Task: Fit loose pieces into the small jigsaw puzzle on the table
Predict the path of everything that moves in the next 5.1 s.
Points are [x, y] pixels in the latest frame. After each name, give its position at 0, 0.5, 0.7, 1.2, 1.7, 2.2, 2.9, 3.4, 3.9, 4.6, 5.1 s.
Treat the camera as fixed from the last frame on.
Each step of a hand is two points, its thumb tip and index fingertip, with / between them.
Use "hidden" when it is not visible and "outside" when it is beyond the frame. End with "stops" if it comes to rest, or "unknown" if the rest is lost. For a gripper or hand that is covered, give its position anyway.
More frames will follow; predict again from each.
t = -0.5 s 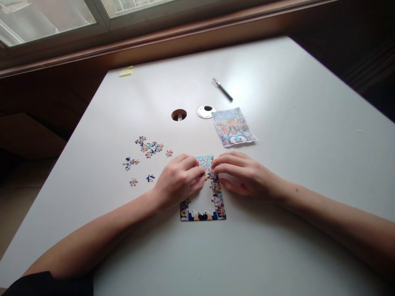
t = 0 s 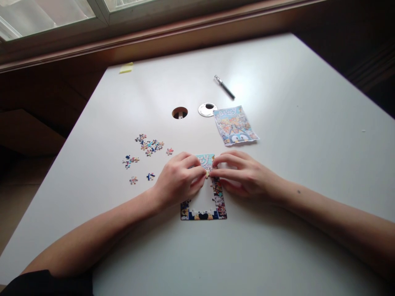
left hand: [205, 174]/[205, 175] [200, 182]/[212, 179] [196, 180]/[209, 178] [197, 180]/[205, 180] [196, 179]/[206, 179] [193, 178]/[206, 181] [162, 210]/[150, 218] [147, 220]/[143, 220] [142, 227]/[139, 221] stops
right hand: [223, 179]/[211, 175] [225, 177]/[207, 174] [226, 177]/[208, 174] [224, 176]/[208, 173] [225, 176]/[208, 174] [224, 177]/[207, 175] [229, 179]/[245, 188] [229, 179]/[246, 187] [230, 179]/[246, 186] [228, 180]/[244, 186] [229, 180]/[243, 185]

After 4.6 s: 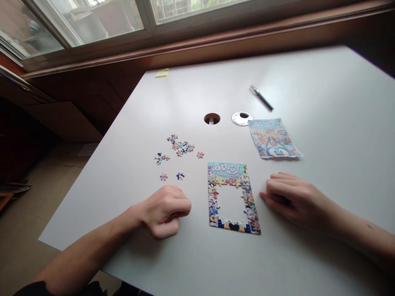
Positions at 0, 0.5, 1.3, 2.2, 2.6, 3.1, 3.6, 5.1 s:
yellow and pink jigsaw piece: [166, 158] [166, 158] [165, 159] [187, 174] [189, 177] [189, 178] [190, 179] [200, 186]
left hand: [172, 225]/[175, 216] [172, 224]/[174, 217] [163, 159]/[164, 159] [187, 180]/[187, 170] [188, 183]/[185, 174] [189, 185]/[187, 176] [187, 182]/[187, 177] [195, 192]/[183, 179]
right hand: [264, 194]/[284, 204] [264, 194]/[283, 203] [265, 194]/[287, 203] [266, 194]/[288, 203] [265, 193]/[287, 204] [265, 193]/[287, 204] [264, 194]/[287, 203] [263, 197]/[270, 200]

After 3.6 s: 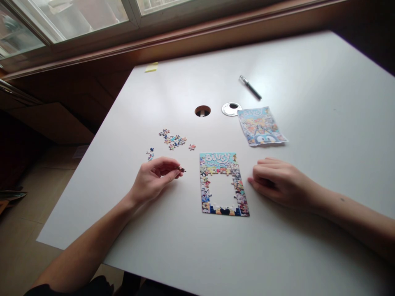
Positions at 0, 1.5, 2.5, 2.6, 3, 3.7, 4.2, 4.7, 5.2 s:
yellow and pink jigsaw piece: [181, 170] [191, 176] [214, 175] [215, 174] [213, 174] stops
left hand: [179, 173]/[179, 168] [186, 182]/[175, 170] [204, 180]/[204, 170] [197, 175]/[203, 173] [197, 182]/[206, 182] [199, 183]/[210, 179] stops
right hand: [253, 179]/[273, 186] [251, 182]/[257, 184] [223, 175]/[221, 177] [223, 173]/[222, 176] [221, 174]/[220, 177] [221, 174]/[219, 177] [222, 175]/[219, 177] [223, 180]/[219, 180] [225, 179]/[218, 174]

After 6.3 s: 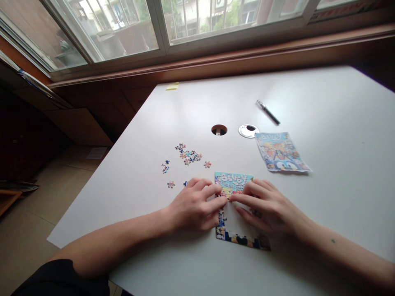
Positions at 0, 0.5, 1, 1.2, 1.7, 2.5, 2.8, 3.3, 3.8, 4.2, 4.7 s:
pink multicolored jigsaw piece: [187, 162] [187, 162] [181, 161] [179, 160] [221, 186] [236, 198] [239, 198] [236, 199] [237, 201] stops
left hand: [216, 208]/[227, 200] [182, 155]/[186, 156] [180, 162]/[185, 163] [180, 162]/[181, 165] [222, 188]/[220, 181] [234, 203]/[235, 192] [220, 205]/[229, 204] [220, 209]/[231, 203] [222, 213]/[238, 202] [224, 222]/[238, 201] [224, 224]/[239, 202]
right hand: [242, 206]/[231, 199] [254, 193]/[254, 198] [253, 191]/[255, 197] [253, 190]/[255, 197] [249, 196]/[248, 197] [245, 200]/[244, 199] [245, 199]/[244, 197] [245, 201]/[245, 202] [245, 199]/[244, 200] [246, 200]/[243, 201] [245, 201]/[243, 204]

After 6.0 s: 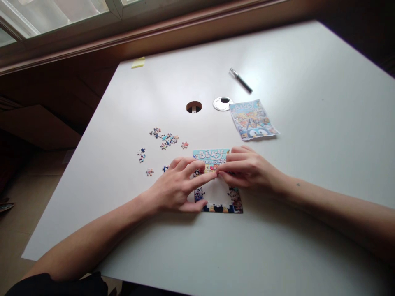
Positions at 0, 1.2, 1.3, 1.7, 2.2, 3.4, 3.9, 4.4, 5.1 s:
orange multicolored jigsaw piece: [175, 139] [175, 139] [175, 139] [175, 140] [192, 145] [210, 159] [222, 171] stops
left hand: [204, 200]/[216, 174] [208, 204]/[213, 180] [205, 198]/[210, 177] [174, 140]/[177, 140] [195, 149]/[195, 141] [211, 161]/[215, 159] [211, 175]/[218, 177] [208, 175]/[217, 178] [209, 178]/[223, 177]
right hand: [221, 172]/[219, 175] [223, 172]/[216, 172] [223, 172]/[216, 172] [230, 162]/[231, 168] [234, 156]/[236, 162] [233, 167]/[232, 169] [233, 170]/[234, 175] stops

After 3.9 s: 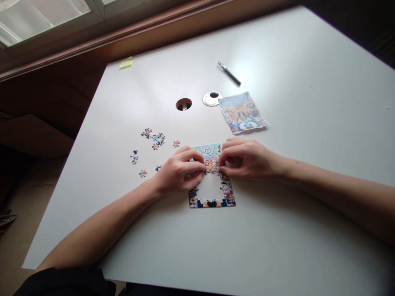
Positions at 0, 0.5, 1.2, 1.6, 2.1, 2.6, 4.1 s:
left hand: [202, 172]/[209, 173] [200, 172]/[208, 174] [201, 175]/[214, 173] [203, 175]/[212, 174] [202, 172]/[211, 173] [202, 173]/[212, 172] [204, 207]/[211, 169]
right hand: [224, 165]/[225, 169] [224, 166]/[224, 170] [224, 166]/[226, 170] [221, 163]/[224, 159] [220, 164]/[218, 158] [219, 165]/[217, 162] [217, 165]/[216, 161]

